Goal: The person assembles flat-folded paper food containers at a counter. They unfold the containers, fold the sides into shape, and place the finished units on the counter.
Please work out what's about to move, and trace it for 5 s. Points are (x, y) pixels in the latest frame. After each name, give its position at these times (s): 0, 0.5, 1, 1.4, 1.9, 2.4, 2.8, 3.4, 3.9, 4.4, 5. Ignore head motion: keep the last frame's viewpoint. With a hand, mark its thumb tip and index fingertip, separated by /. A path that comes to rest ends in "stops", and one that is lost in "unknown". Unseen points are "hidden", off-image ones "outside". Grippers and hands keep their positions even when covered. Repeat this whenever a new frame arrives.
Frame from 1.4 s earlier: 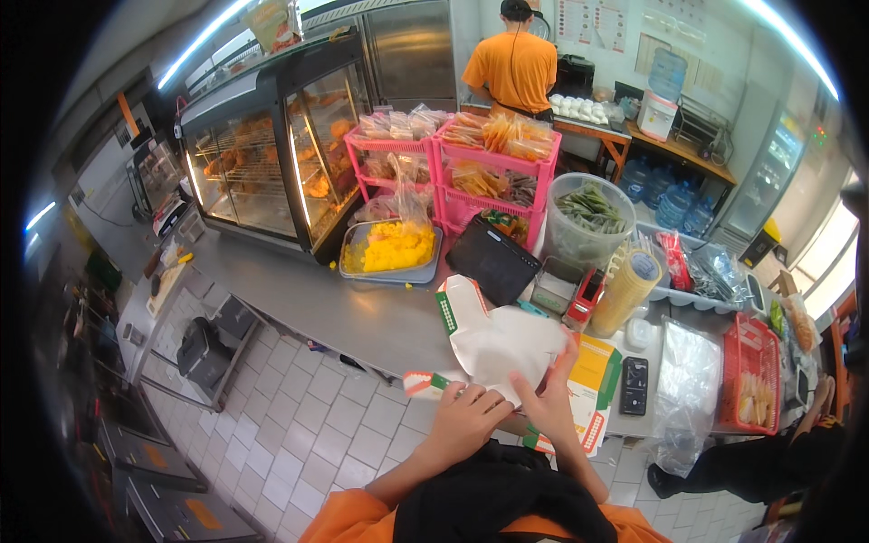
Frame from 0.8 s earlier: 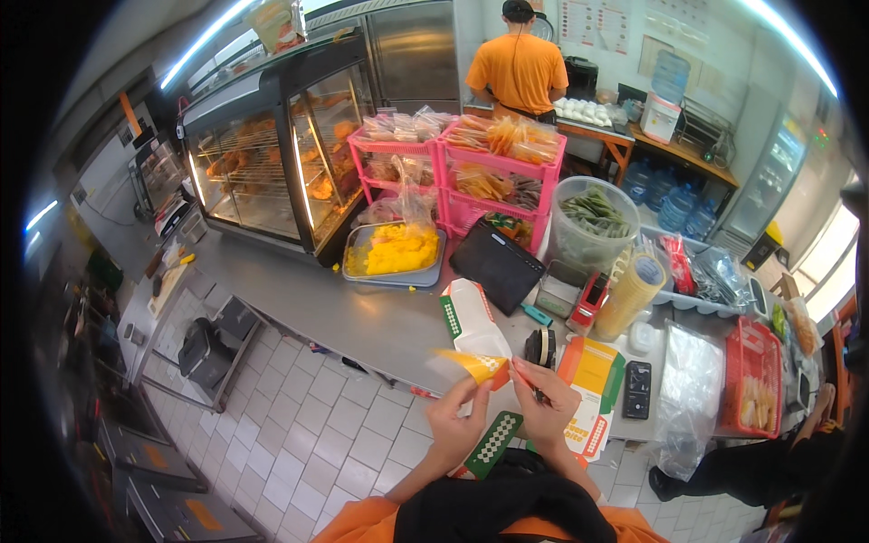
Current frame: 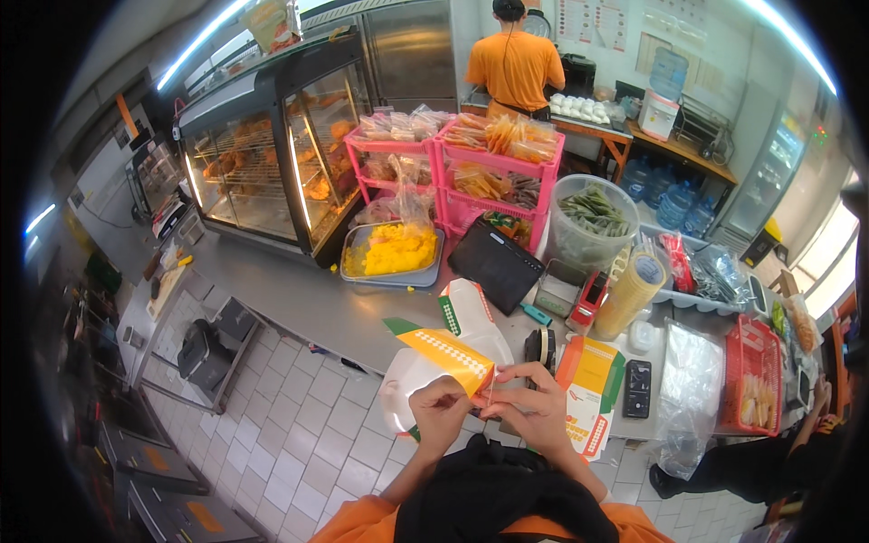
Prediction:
white, orange and green paper food box: (441, 375) (489, 374) (520, 383) (525, 378) (478, 395) (528, 427) (499, 508) (507, 443) (474, 360) (472, 323) (468, 322)
left hand: (474, 391)/(474, 383) (444, 402)/(449, 405) (473, 390)/(462, 388) (485, 402)/(482, 393) (503, 425)/(491, 399) (456, 486)/(474, 425) (427, 508)/(472, 437) (451, 433)/(460, 418) (452, 385)/(463, 382) (440, 338)/(441, 331) (457, 335)/(455, 337)
right hand: (488, 407)/(492, 392) (508, 394)/(523, 356) (511, 419)/(493, 418) (499, 417)/(499, 409) (521, 406)/(572, 354) (521, 408)/(533, 358) (589, 496)/(483, 455) (507, 429)/(522, 424) (499, 382)/(497, 370) (499, 332)/(503, 316) (487, 334)/(492, 318)

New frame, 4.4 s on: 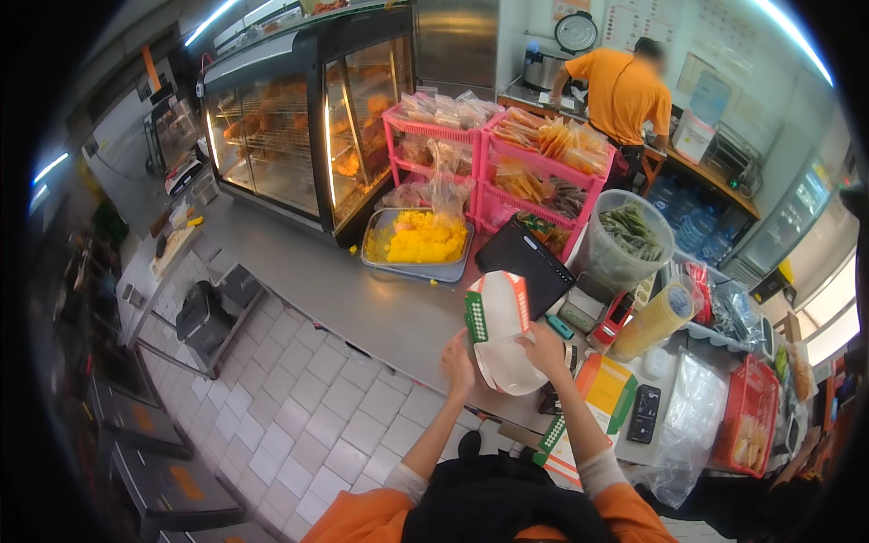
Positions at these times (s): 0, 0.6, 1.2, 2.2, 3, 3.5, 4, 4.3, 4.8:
white, orange and green paper food box: (595, 413) (595, 413) (595, 413) (587, 414) (559, 412) (566, 409) (540, 427) (532, 427) (569, 390)
left hand: (461, 340)/(461, 331) (476, 337)/(473, 338) (480, 341)/(476, 329) (490, 389)/(486, 381) (545, 402)/(553, 397) (527, 412)/(512, 414) (517, 424)/(516, 423) (519, 429)/(524, 422) (512, 383)/(519, 373)
right hand: (521, 340)/(527, 325) (507, 340)/(515, 324) (510, 340)/(506, 327) (555, 483)/(575, 438) (572, 419)/(574, 393) (550, 446)/(545, 441) (538, 445)/(535, 441) (534, 440)/(532, 431) (547, 403)/(550, 392)

